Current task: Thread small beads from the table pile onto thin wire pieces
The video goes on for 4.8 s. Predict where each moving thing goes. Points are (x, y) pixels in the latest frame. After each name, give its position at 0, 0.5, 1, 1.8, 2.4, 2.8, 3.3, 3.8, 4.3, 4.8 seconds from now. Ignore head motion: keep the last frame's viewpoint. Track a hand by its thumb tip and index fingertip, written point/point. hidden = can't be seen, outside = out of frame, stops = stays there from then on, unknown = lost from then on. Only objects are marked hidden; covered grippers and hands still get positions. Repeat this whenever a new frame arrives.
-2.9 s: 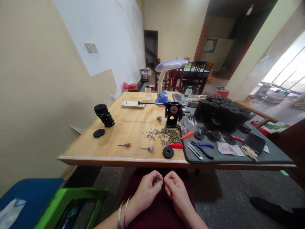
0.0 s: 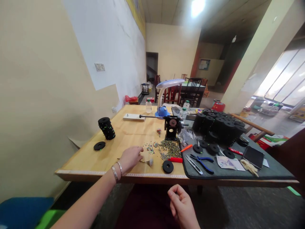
left hand: (141, 155)/(143, 153) (159, 153)/(160, 153) (161, 148)/(162, 150) (145, 168)/(146, 173) (158, 186)/(157, 191) (158, 188)/(159, 192) (158, 188)/(159, 192) (158, 188)/(159, 192) (160, 189)/(160, 194) (158, 193)/(160, 198)
right hand: (169, 189)/(170, 196) (170, 194)/(170, 199) (173, 191)/(173, 197) (171, 191)/(172, 198) (162, 193)/(161, 201) (159, 195)/(158, 203) (158, 195)/(158, 204) (158, 194)/(159, 203) (160, 191)/(160, 198) (161, 190)/(162, 196)

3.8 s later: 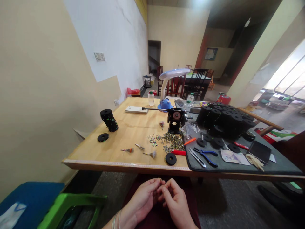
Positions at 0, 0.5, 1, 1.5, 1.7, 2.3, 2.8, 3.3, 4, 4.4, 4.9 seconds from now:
left hand: (162, 179)/(162, 183) (164, 181)/(163, 185) (162, 184)/(164, 188) (163, 182)/(164, 185) (163, 180)/(162, 186) (161, 175)/(160, 181) (162, 173)/(159, 180) (163, 174)/(159, 180) (157, 168)/(153, 173) (152, 162)/(147, 167) (167, 179)/(166, 187)
right hand: (161, 185)/(162, 194) (163, 182)/(164, 188) (164, 182)/(165, 186) (164, 182)/(165, 188) (166, 180)/(164, 188) (163, 184)/(165, 189) (165, 182)/(162, 188) (162, 183)/(163, 190) (164, 185)/(164, 193) (170, 185)/(168, 190) (175, 181)/(171, 175)

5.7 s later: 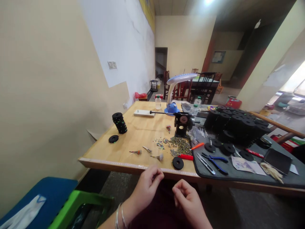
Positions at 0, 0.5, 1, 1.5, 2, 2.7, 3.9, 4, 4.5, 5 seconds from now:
dark bead wire bundle with white stem: (148, 149) (149, 154) (151, 158) (168, 195) (169, 195) (169, 199) (167, 195) (167, 193) (164, 194) (162, 190)
left hand: (162, 173)/(162, 179) (148, 151)/(152, 150) (155, 161)/(154, 161) (173, 193)/(165, 194) (174, 196)/(166, 196) (172, 191)/(169, 191) (174, 196)/(171, 195) (174, 197)/(171, 194) (170, 198)/(170, 197) (171, 192)/(172, 192)
right hand: (173, 186)/(176, 195) (184, 180)/(186, 188) (182, 182)/(184, 189) (172, 187)/(175, 195) (171, 189)/(175, 196) (171, 192)/(175, 201) (175, 187)/(176, 194) (176, 186)/(177, 194) (175, 187)/(177, 195) (171, 193)/(173, 198)

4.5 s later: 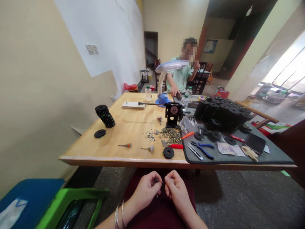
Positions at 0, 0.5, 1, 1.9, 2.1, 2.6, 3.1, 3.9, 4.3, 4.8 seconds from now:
dark bead wire bundle with white stem: (155, 183) (153, 179) (146, 170) (151, 174) (152, 175) (150, 167) (160, 186) (143, 152) (137, 139) (137, 139)
left hand: (161, 185)/(161, 184) (162, 180)/(162, 180) (153, 169)/(154, 170) (162, 174)/(159, 179) (162, 173)/(161, 179) (161, 166)/(162, 168) (172, 183)/(172, 180) (137, 137)/(141, 132) (126, 137)/(133, 132) (129, 150)/(128, 152)
right hand: (166, 175)/(167, 181) (161, 181)/(164, 185) (165, 188)/(167, 190) (165, 174)/(162, 173) (160, 174)/(160, 175) (169, 166)/(171, 170) (178, 160)/(179, 163) (176, 167)/(176, 171) (174, 169)/(176, 173) (169, 171)/(171, 175)

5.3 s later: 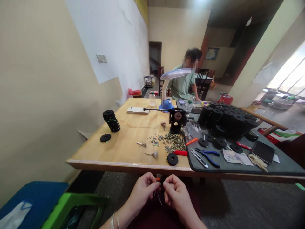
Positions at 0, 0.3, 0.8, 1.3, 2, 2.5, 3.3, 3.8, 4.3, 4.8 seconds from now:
orange bead wire bundle: (158, 180) (162, 183) (160, 183) (157, 183) (157, 182) (158, 183) (160, 186) (157, 187) (155, 181) (148, 177)
left hand: (161, 182)/(155, 185) (164, 187)/(157, 188) (167, 187)/(160, 183) (166, 185)/(163, 187) (164, 184)/(161, 186) (163, 185)/(162, 187) (165, 192)/(164, 191) (165, 190)/(165, 193) (162, 181)/(162, 182) (157, 178)/(155, 181)
right hand: (163, 179)/(166, 186) (163, 180)/(166, 186) (164, 180)/(167, 187) (166, 182)/(168, 190) (165, 184)/(167, 193) (165, 182)/(167, 191) (169, 180)/(171, 187) (167, 182)/(169, 190) (164, 197)/(166, 199) (169, 190)/(172, 194)

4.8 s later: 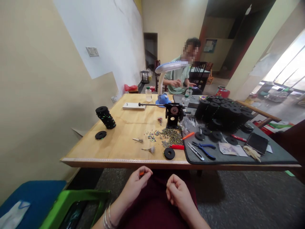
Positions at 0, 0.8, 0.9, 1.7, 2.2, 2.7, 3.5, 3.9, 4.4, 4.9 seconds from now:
dark bead wire bundle with white stem: (138, 140) (138, 140) (138, 140) (138, 140) (141, 149) (159, 180) (163, 181) (162, 181) (162, 181) (164, 184)
orange bead wire bundle: (142, 173) (150, 179) (150, 178) (139, 157) (133, 145) stops
left hand: (153, 173)/(152, 176) (161, 176)/(161, 181) (161, 177)/(162, 181) (137, 142)/(140, 138) (149, 148)/(148, 150) (164, 180)/(157, 181) (167, 181)/(159, 182) (166, 181)/(159, 183) (166, 183)/(160, 184) (166, 181)/(162, 182)
right hand: (166, 183)/(169, 187) (162, 180)/(161, 179) (162, 177)/(162, 180) (168, 174)/(169, 180) (171, 174)/(171, 179) (165, 177)/(166, 183) (166, 175)/(167, 181) (165, 176)/(165, 182) (163, 178)/(164, 184) (166, 175)/(167, 181)

